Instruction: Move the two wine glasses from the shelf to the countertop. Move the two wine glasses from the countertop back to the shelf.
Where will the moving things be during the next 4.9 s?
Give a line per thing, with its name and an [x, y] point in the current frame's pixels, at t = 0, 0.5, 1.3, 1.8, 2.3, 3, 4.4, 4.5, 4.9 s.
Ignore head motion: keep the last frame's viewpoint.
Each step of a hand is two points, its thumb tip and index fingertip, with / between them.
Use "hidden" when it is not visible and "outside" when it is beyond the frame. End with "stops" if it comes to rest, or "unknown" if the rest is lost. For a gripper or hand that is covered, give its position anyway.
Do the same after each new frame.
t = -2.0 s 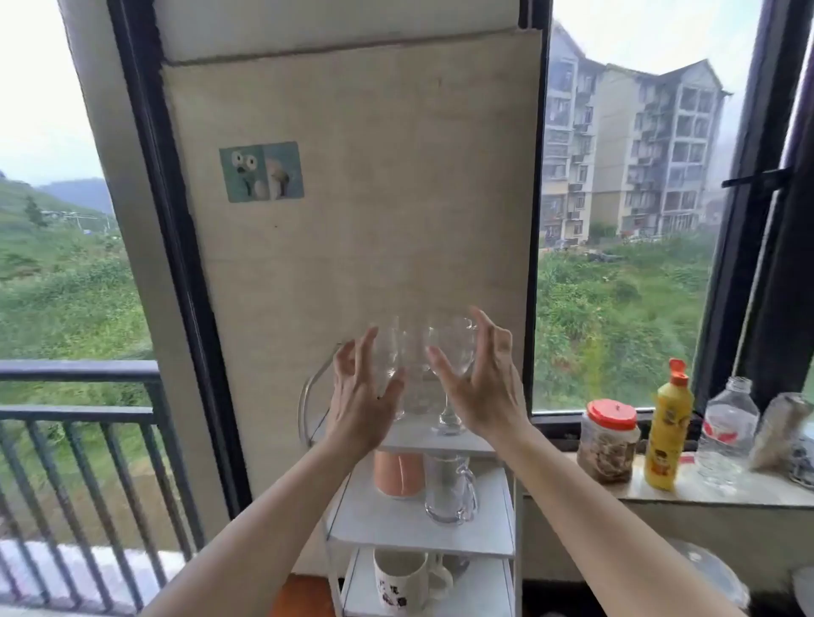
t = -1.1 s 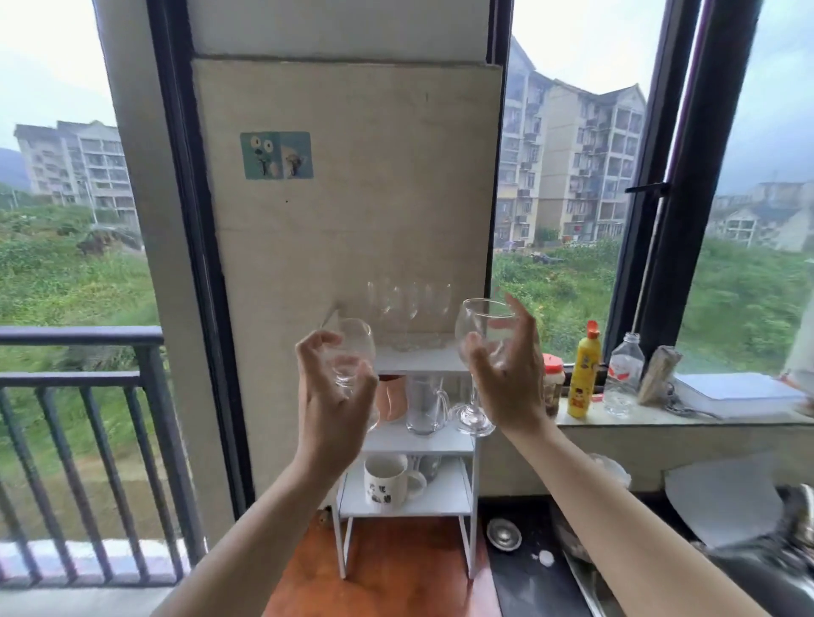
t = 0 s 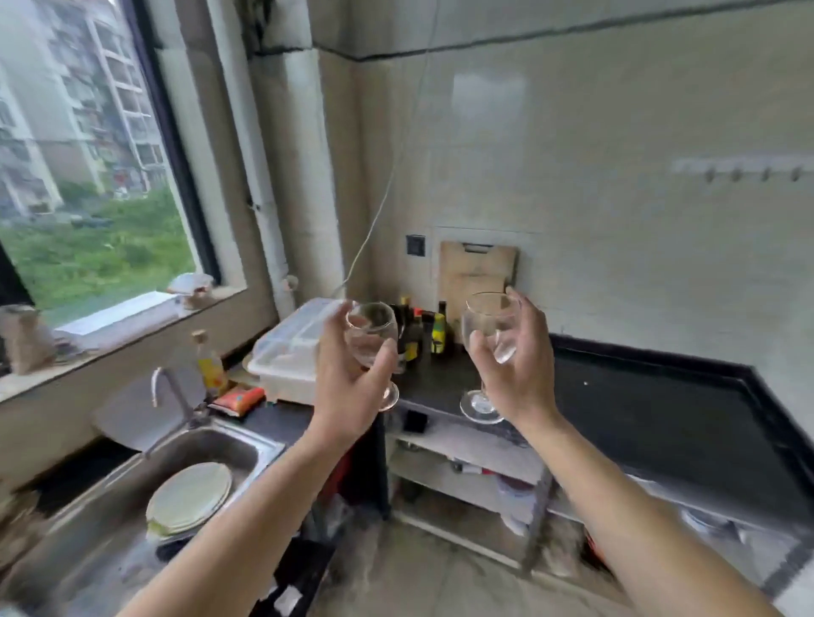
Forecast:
small clear wine glass: [374, 350] [584, 303] [703, 292] [693, 339] [700, 360] stops
large clear wine glass: [488, 347] [665, 324] [772, 302] [751, 349] [740, 364] stops
left hand: [391, 341]/[360, 306] [600, 300]/[582, 273] [719, 287]/[706, 270] [707, 331]/[692, 321] [709, 356]/[699, 343] [707, 345]/[693, 330] [319, 303]/[260, 266] [222, 333]/[125, 300] outside
right hand: [474, 332]/[501, 290] [654, 306]/[680, 284] [766, 283]/[791, 273] [740, 334]/[762, 329] [728, 345]/[751, 346] [733, 344]/[763, 343] [357, 275]/[350, 234] [282, 307]/[267, 258] outside

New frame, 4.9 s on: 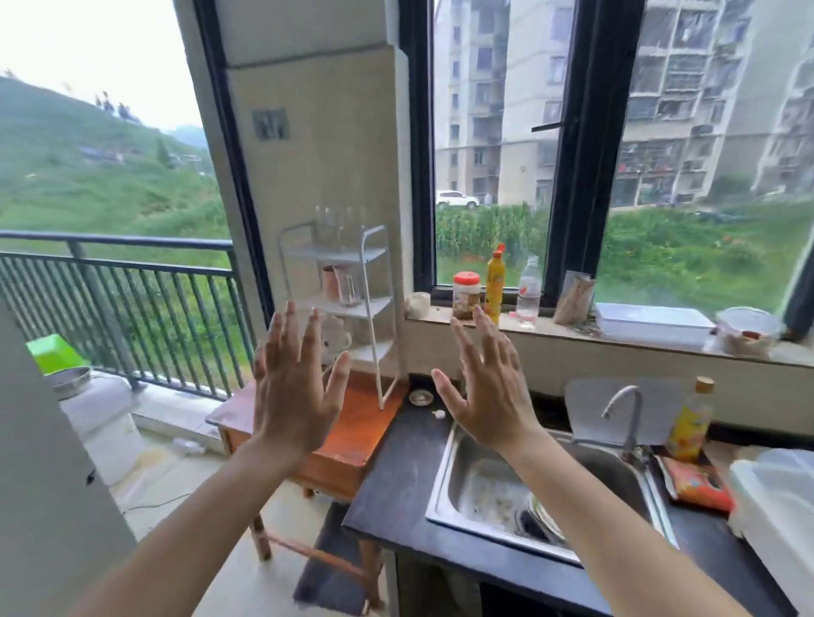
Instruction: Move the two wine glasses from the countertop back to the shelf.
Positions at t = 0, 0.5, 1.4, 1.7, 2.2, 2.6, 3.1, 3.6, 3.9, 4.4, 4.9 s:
small clear wine glass: hidden [335, 225] [335, 225] [334, 226] [316, 216] [310, 208] [399, 218] [770, 508] hidden hidden hidden
small clear wine glass: hidden [355, 223] [355, 223] [356, 223] [354, 204] [364, 194] [466, 238] outside hidden hidden hidden
left hand: [343, 355]/[314, 312] [324, 291]/[304, 268] [333, 212]/[326, 197] [338, 217]/[329, 214] [320, 201]/[306, 190] [311, 198]/[300, 184] [399, 213]/[396, 191] outside unknown
right hand: [437, 371]/[456, 319] [382, 299]/[393, 275] [349, 207]/[369, 190] [344, 215]/[361, 212] [342, 197]/[361, 181] [354, 188]/[373, 175] [443, 226]/[474, 204] unknown

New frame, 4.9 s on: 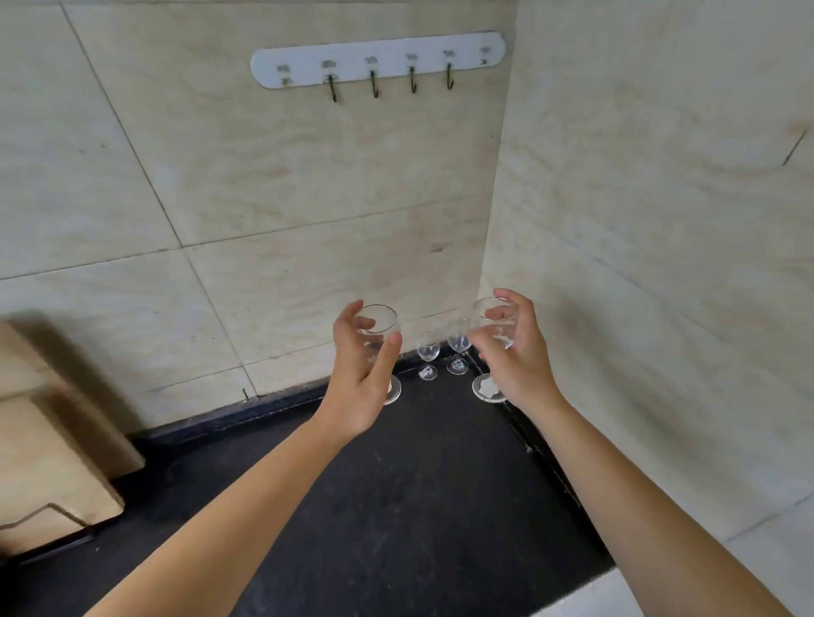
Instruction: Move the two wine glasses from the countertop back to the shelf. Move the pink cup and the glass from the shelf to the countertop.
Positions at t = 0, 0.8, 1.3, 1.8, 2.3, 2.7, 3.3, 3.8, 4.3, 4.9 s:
small clear wine glass: [379, 346] [426, 365] [443, 373] stops
small clear wine glass: [493, 341] [475, 356] [477, 365] stops
left hand: [396, 334]/[365, 301] [437, 361]/[424, 347] [452, 370]/[438, 350] [445, 357]/[429, 339] [283, 242]/[247, 207] outside unknown
right hand: [469, 332]/[490, 292] [461, 354]/[475, 339] [462, 366]/[474, 354] [477, 364]/[492, 338] [391, 226]/[394, 197] outside unknown

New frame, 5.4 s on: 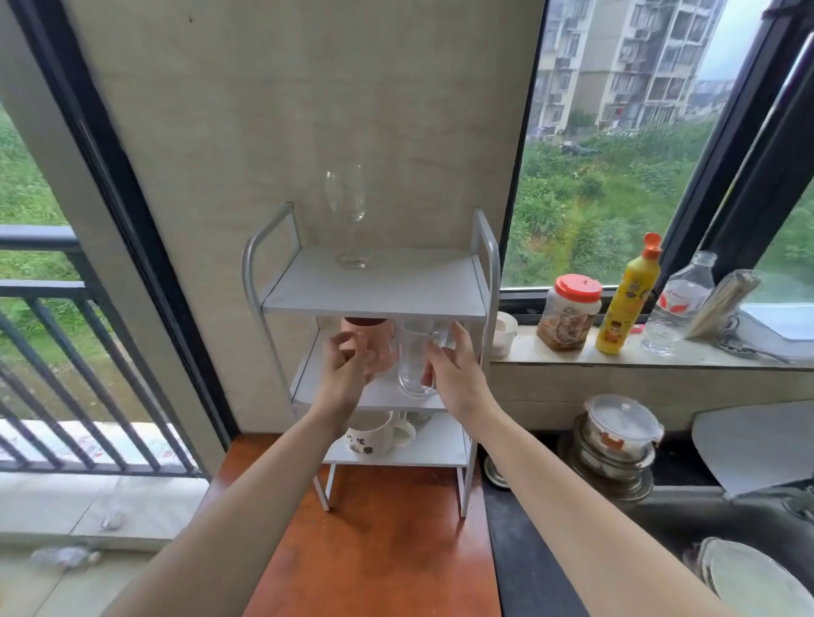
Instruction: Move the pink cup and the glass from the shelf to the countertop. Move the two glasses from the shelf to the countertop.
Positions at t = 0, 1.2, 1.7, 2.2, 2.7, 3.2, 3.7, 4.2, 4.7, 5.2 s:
pink ceramic mug: [369, 345] [726, 554] hidden hidden hidden hidden hidden hidden hidden hidden
tall clear glass mug: [420, 357] outside hidden hidden hidden hidden hidden hidden hidden hidden
left hand: [368, 349]/[358, 337] [694, 531]/[682, 515] unknown
right hand: [429, 342]/[444, 323] outside unknown

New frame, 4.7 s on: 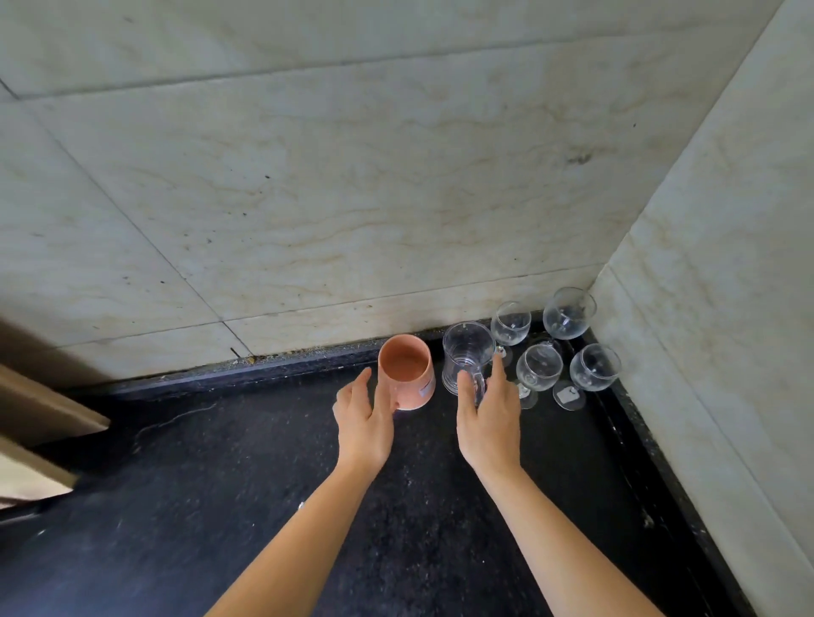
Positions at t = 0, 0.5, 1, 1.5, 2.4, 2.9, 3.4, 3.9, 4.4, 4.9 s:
right hand: [464, 371]/[497, 353] outside unknown

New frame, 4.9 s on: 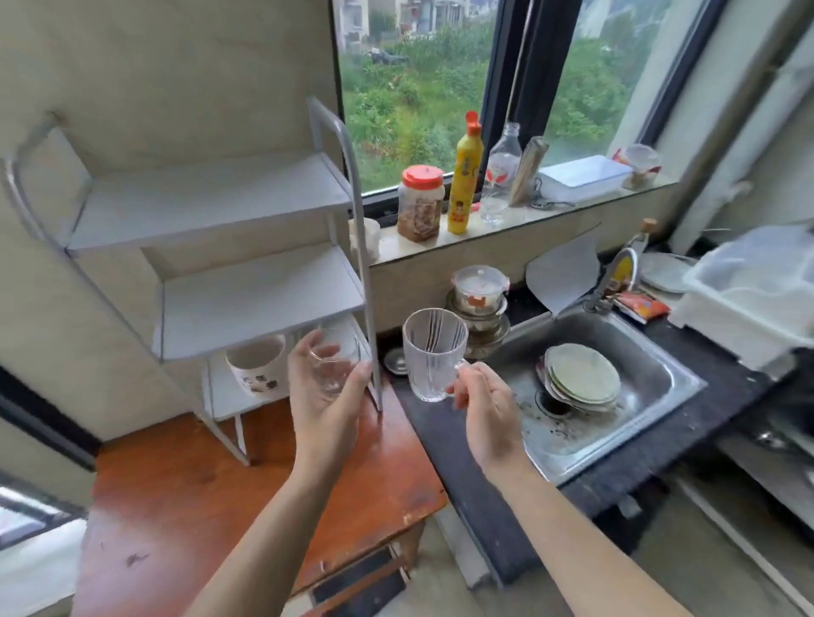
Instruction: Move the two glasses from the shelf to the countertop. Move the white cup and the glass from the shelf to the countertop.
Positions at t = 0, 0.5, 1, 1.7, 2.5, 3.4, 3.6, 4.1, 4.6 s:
slender clear wine glass: [334, 363] outside outside outside outside outside outside outside outside
ribbed clear glass cup: [435, 354] outside outside outside outside outside outside outside hidden
left hand: [368, 360]/[330, 329] outside outside outside outside outside outside outside outside
right hand: [463, 369]/[464, 399] outside outside outside outside outside outside outside outside

